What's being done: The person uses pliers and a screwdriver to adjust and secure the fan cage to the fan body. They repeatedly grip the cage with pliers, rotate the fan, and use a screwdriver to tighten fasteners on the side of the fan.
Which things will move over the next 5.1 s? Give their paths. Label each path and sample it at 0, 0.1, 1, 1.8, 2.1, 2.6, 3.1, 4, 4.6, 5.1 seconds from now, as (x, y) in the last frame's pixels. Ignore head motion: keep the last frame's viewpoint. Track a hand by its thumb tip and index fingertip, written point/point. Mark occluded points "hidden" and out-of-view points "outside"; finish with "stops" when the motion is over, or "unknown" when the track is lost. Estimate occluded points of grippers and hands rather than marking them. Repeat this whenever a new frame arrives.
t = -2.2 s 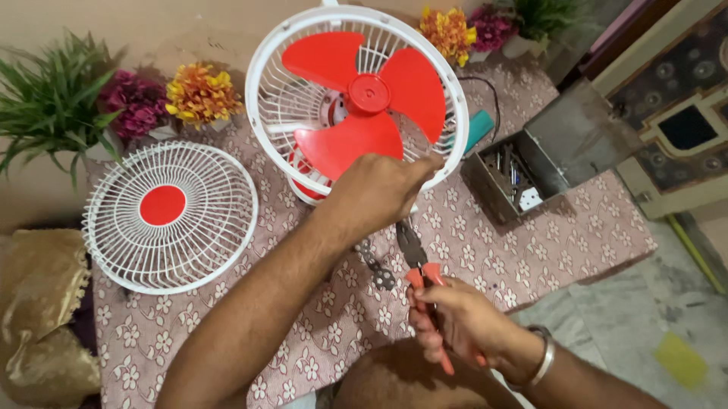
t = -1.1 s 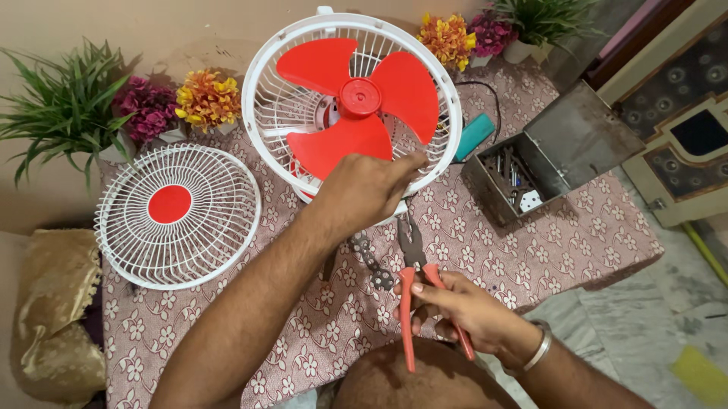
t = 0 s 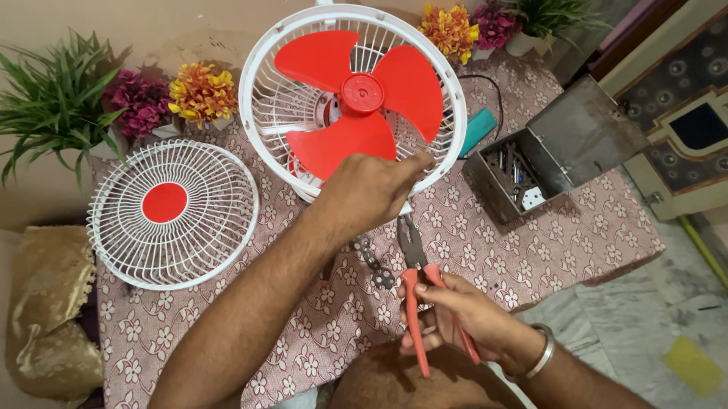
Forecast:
left hand: (419, 180)/(427, 162) (420, 180)/(427, 163) (413, 179)/(426, 161) (414, 178)/(423, 156) (410, 179)/(421, 156) (409, 185)/(421, 161) (410, 185)/(421, 162) (400, 193)/(417, 168) stops
right hand: (421, 285)/(405, 287) (419, 285)/(404, 288) (434, 300)/(416, 292) (438, 293)/(411, 291) (433, 292)/(409, 309) (427, 294)/(411, 320) (426, 295)/(412, 316) (425, 322)/(411, 321) stops

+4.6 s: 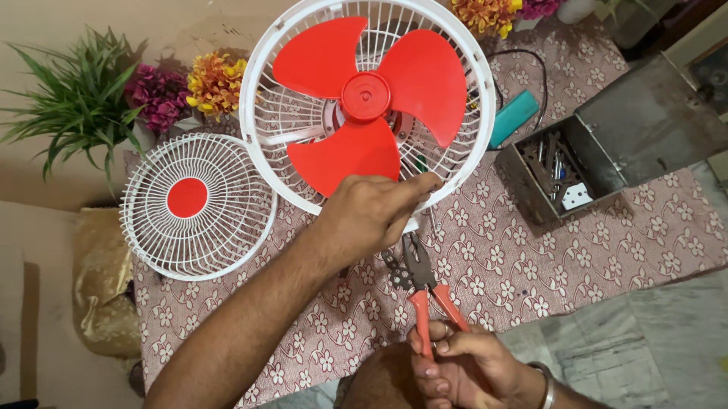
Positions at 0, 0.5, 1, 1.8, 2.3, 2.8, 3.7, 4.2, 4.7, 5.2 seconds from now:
left hand: (420, 204)/(434, 179) (415, 205)/(432, 180) (433, 191)/(432, 178) stops
right hand: (440, 348)/(421, 346) (441, 348)/(419, 346) (440, 347)/(416, 343) (445, 353)/(415, 351) (444, 353)/(413, 350) (445, 354)/(414, 349) (451, 357)/(418, 355) (455, 349)/(422, 348) (452, 355)/(424, 356) (453, 344)/(422, 356)

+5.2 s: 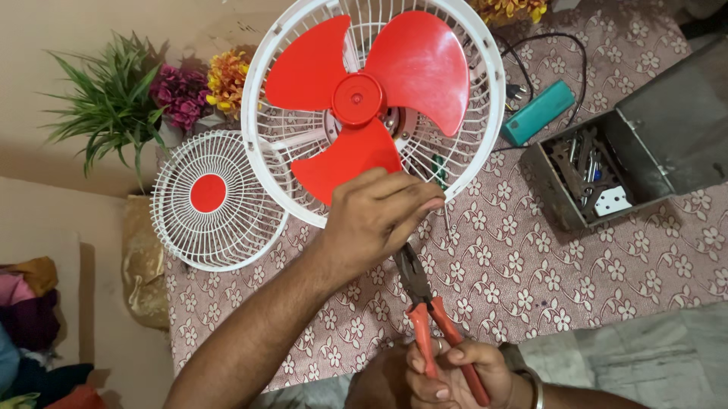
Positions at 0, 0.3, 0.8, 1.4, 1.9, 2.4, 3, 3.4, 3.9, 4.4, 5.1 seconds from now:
left hand: (437, 209)/(437, 195) (436, 209)/(436, 195) (438, 209)/(438, 194) (433, 207)/(436, 193) (433, 210)/(437, 190) (435, 207)/(437, 186) (434, 208)/(439, 187) (439, 206)/(442, 187) (431, 206)/(435, 183) (427, 192)/(431, 181) (429, 190)/(433, 180)
right hand: (455, 358)/(421, 368) (454, 364)/(420, 373) (455, 377)/(427, 377) (449, 380)/(420, 377) (451, 380)/(418, 372) (454, 383)/(420, 373) (453, 381)/(421, 369) (451, 381)/(419, 370) (456, 381)/(419, 368) (456, 385)/(418, 368) (451, 376)/(421, 363)

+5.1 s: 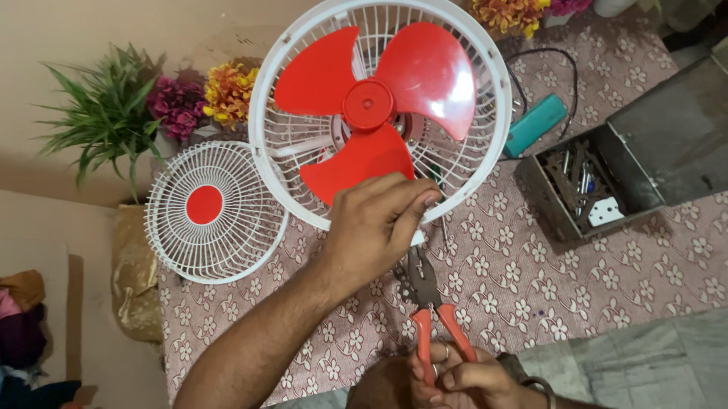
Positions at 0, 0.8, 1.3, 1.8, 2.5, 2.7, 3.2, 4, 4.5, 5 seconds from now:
white table fan with red blades: (372, 111) (371, 112) (367, 112) (359, 112) (343, 111) stops
left hand: (431, 200)/(434, 190) (431, 204)/(433, 191) (429, 204)/(432, 191) (425, 205)/(428, 191) (414, 208)/(418, 193) stops
right hand: (453, 386)/(422, 374) (451, 388)/(419, 371) (449, 389)/(418, 371) (447, 389)/(414, 368) (440, 396)/(410, 372) (443, 398)/(410, 370) (444, 401)/(408, 368) (443, 398)/(411, 369) (439, 398)/(411, 371) (436, 397)/(412, 375)

